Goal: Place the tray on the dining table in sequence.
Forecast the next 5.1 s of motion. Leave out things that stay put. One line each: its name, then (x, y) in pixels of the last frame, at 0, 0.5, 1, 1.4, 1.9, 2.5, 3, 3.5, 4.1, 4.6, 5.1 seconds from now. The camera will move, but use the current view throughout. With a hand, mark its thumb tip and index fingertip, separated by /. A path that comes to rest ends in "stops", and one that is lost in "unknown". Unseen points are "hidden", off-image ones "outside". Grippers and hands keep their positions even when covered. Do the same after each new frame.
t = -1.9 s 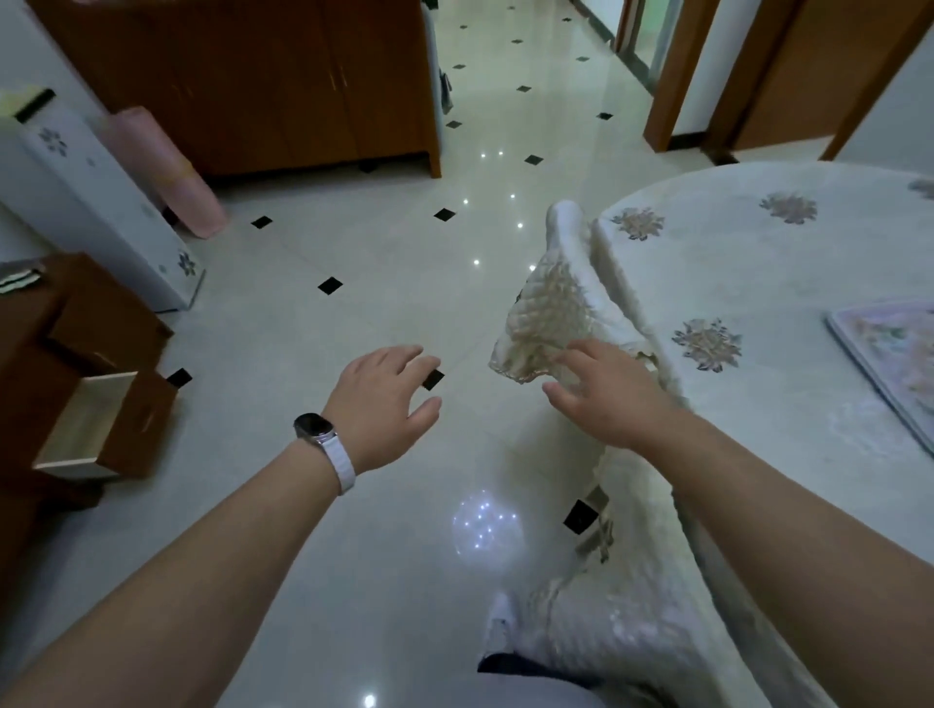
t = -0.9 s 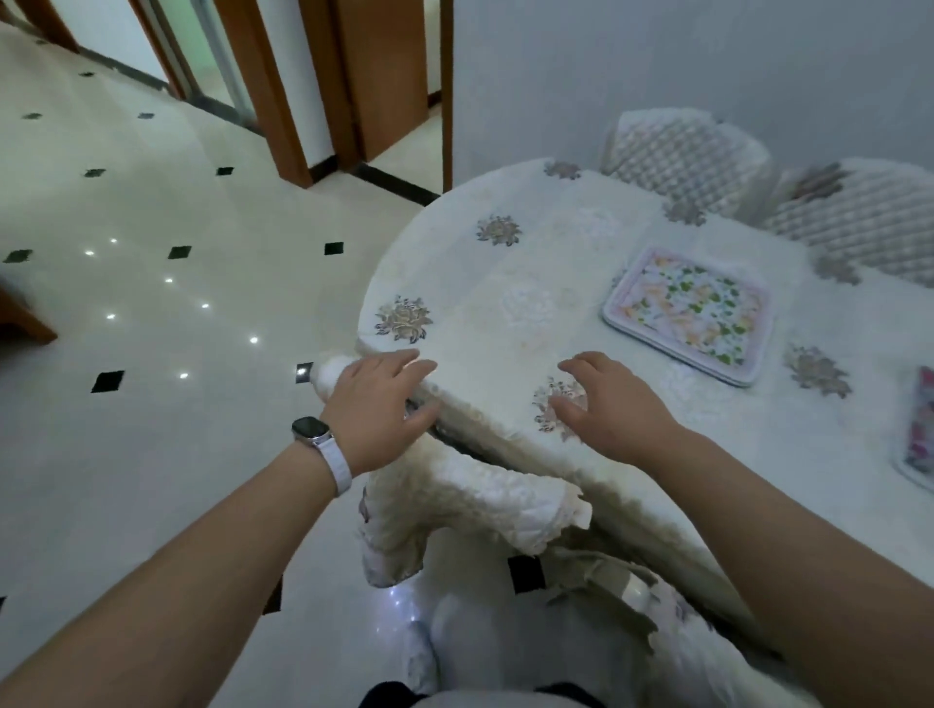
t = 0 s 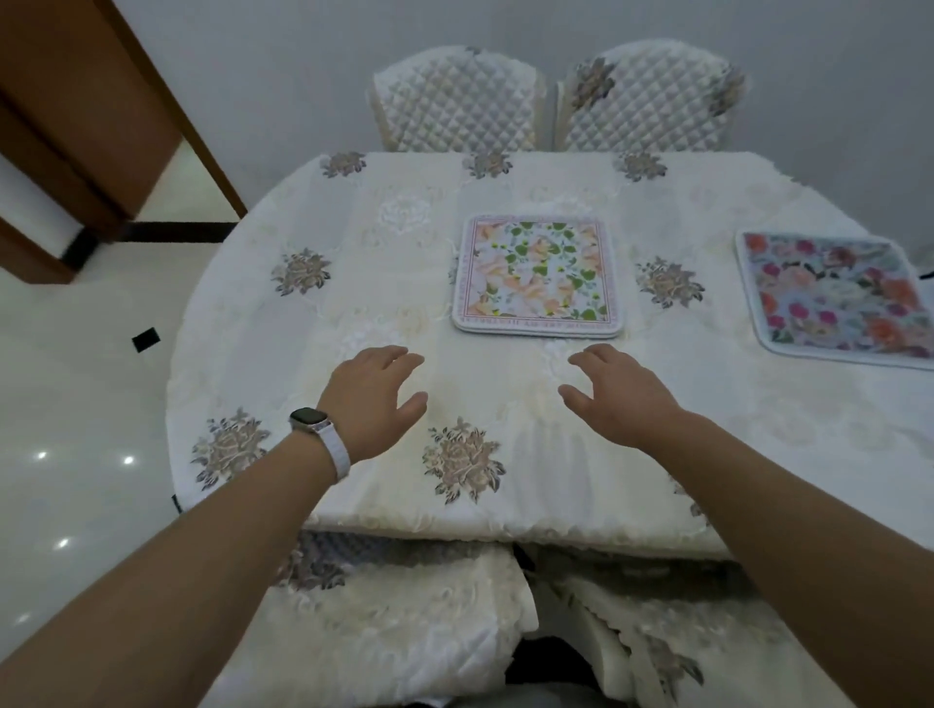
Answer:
pink-bordered mat with peach flowers and green leaves: (536, 273) (536, 273) (537, 268) (537, 268) (540, 273) (475, 323) (371, 388) (333, 425) (354, 435) (356, 434) (363, 424)
left hand: (421, 396)/(413, 362) (467, 324)/(461, 305) (486, 292)/(471, 274) (480, 282)/(456, 264) (480, 293)/(475, 278) (401, 360)/(390, 343) (299, 417)/(289, 402) (272, 450)/(266, 430) (285, 456)/(281, 442) (332, 459)/(336, 421) (378, 405)/(385, 369)
right hand: (562, 385)/(573, 355) (584, 322)/(596, 306) (593, 311)/(608, 299) (599, 301)/(611, 276) (609, 304)/(613, 295) (555, 356)/(557, 337) (457, 426)/(461, 414) (423, 466)/(425, 450) (434, 489)/(449, 477) (367, 467)/(392, 429) (366, 416)/(391, 381)

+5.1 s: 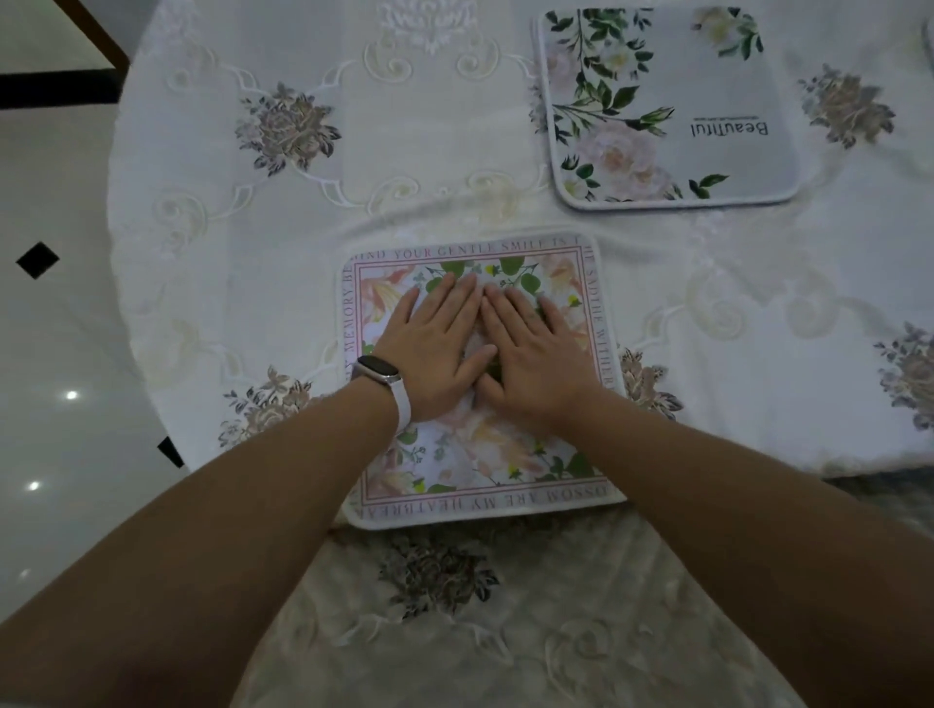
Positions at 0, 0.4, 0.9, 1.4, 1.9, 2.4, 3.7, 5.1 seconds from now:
pink-bordered mat with peach flowers and green leaves: (476, 372) (481, 341) (486, 365) (471, 395) stops
white floral "Beautiful" mat: (664, 102) (664, 102) (664, 102) (664, 102) (664, 102) (664, 102) (664, 102) (643, 122)
left hand: (491, 341)/(476, 283) (481, 290)/(466, 238) (474, 308)/(456, 252) (402, 373)/(376, 313) (496, 462)/(479, 397) (440, 457)/(417, 389) (395, 385)/(373, 337) (591, 171)/(559, 137)
right hand: (472, 359)/(486, 299) (468, 312)/(480, 248) (503, 310)/(535, 248) (545, 364)/(585, 302) (481, 458)/(489, 394) (565, 437)/(578, 372) (593, 372)/(614, 324) (778, 153)/(792, 134)

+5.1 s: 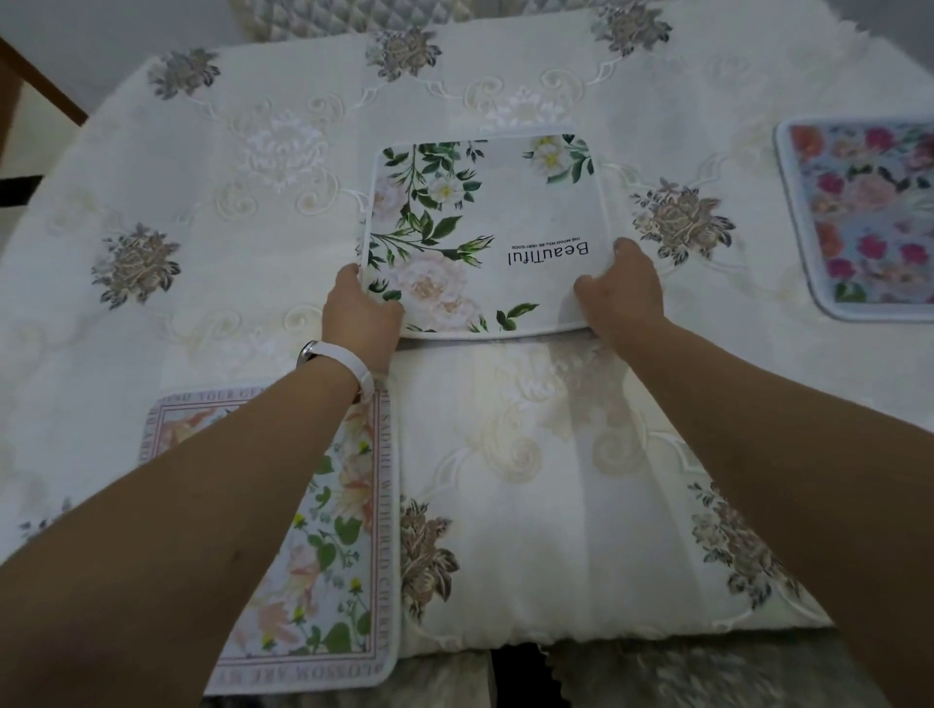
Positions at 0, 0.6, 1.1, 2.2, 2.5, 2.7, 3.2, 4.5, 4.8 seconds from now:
white floral "Beautiful" mat: (487, 236) (485, 284) (460, 379) (345, 541) (320, 523) (297, 524) (314, 538) (513, 566) (624, 569)
left hand: (388, 302)/(363, 268) (378, 354)/(370, 334) (365, 466)/(352, 443) (359, 636)/(341, 575) (298, 609)/(275, 545) (240, 612)/(225, 553) (186, 613)/(223, 568) (337, 576)/(336, 552) (444, 570)/(440, 546)
right hand: (587, 277)/(609, 255) (595, 335)/(599, 306) (605, 435)/(600, 407) (373, 673)/(394, 626) (416, 615)/(447, 595) (435, 524)/(476, 469) (325, 406)/(336, 312) (671, 470)/(678, 468) (783, 483)/(771, 457)

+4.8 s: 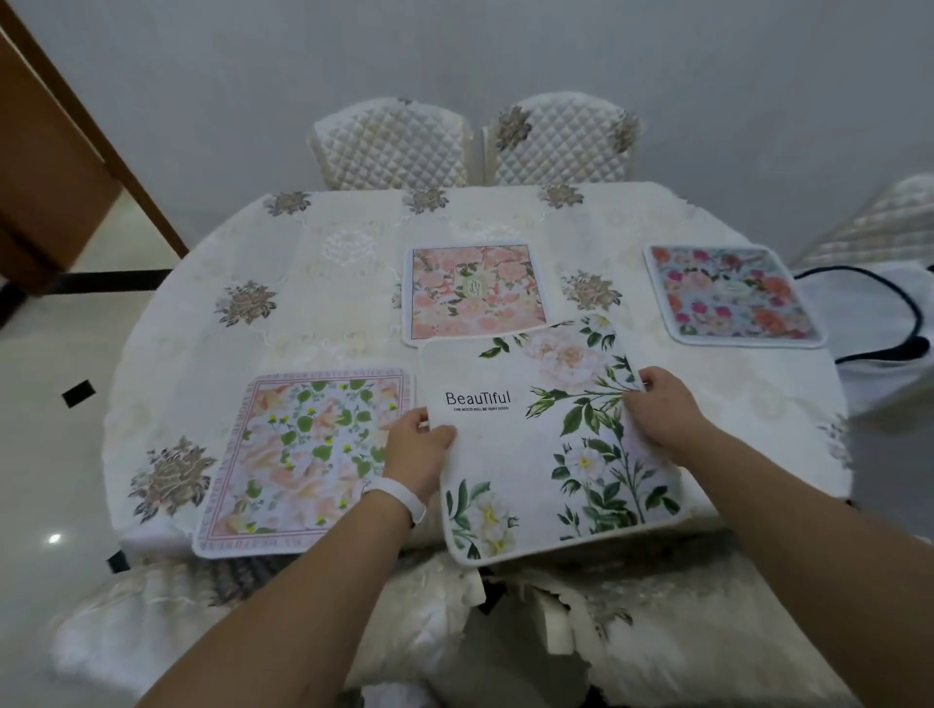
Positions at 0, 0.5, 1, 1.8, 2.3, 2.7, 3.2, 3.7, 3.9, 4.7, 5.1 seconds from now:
white floral "Beautiful" mat: (549, 436) (658, 437) (653, 427) (645, 431) stops
left hand: (449, 429)/(447, 417) (556, 432)/(534, 411) (562, 421)/(549, 402) (553, 433)/(546, 412) (604, 433)/(585, 402) (614, 384)/(594, 355) (592, 392)/(559, 364) (611, 459)/(565, 428) (664, 480)/(633, 443) (625, 438)/(603, 401) (611, 412)/(584, 379)
right hand: (630, 392)/(627, 385) (718, 400)/(710, 392) (717, 410)/(711, 401) (711, 424)/(712, 409) (660, 431)/(648, 403) (611, 397)/(603, 363) (647, 389)/(656, 359) (671, 460)/(672, 424) (645, 490)/(638, 443) (646, 439)/(639, 403) (648, 409)/(648, 377)

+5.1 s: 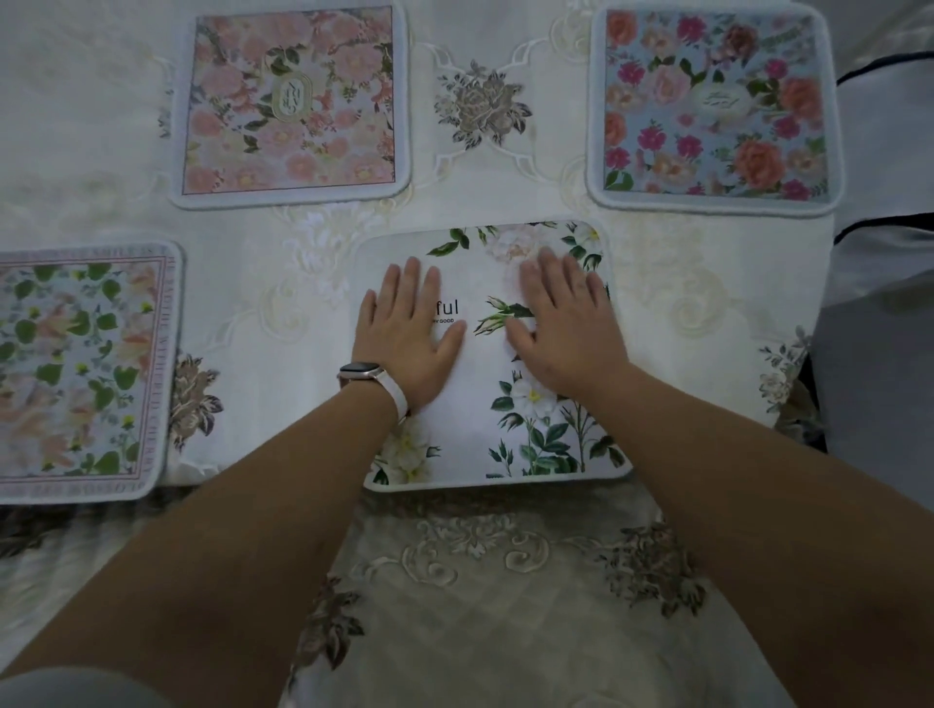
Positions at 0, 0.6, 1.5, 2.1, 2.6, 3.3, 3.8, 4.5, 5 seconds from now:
left hand: (456, 321)/(430, 267) (390, 428)/(361, 373) outside outside outside outside outside outside outside
right hand: (512, 317)/(532, 263) (550, 383)/(563, 345) outside outside outside outside outside outside outside

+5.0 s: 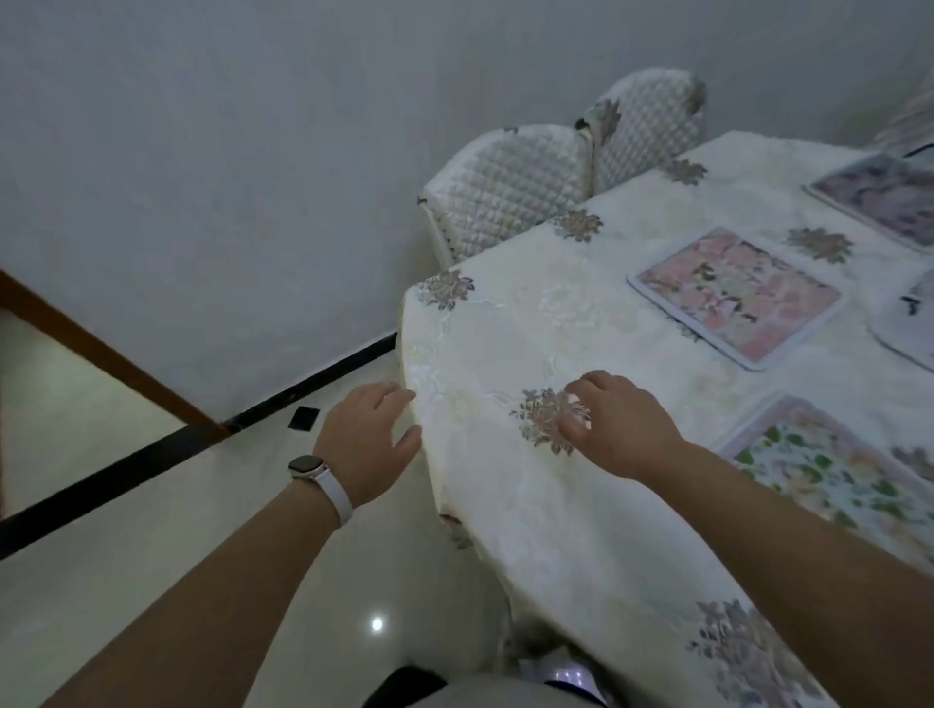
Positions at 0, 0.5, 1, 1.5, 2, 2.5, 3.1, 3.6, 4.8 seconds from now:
pink rose mat with white border: (736, 292) (736, 292) (736, 292) (736, 292) (733, 292) (703, 297) (627, 254) (510, 226) (360, 131)
left hand: (413, 430)/(404, 403) (523, 335)/(526, 312) (578, 271)/(586, 260) (643, 253)/(635, 252) (658, 263)/(658, 262) (627, 274)/(629, 267) (537, 252)/(539, 242) (424, 241)/(422, 229) (289, 136)/(285, 124)
right hand: (558, 416)/(566, 390) (649, 365)/(673, 357) (682, 345)/(703, 352) (756, 339)/(781, 360) (765, 345)/(769, 360) (747, 351)/(756, 347) (680, 314)/(688, 302) (563, 277)/(569, 267) (379, 159)/(386, 154)

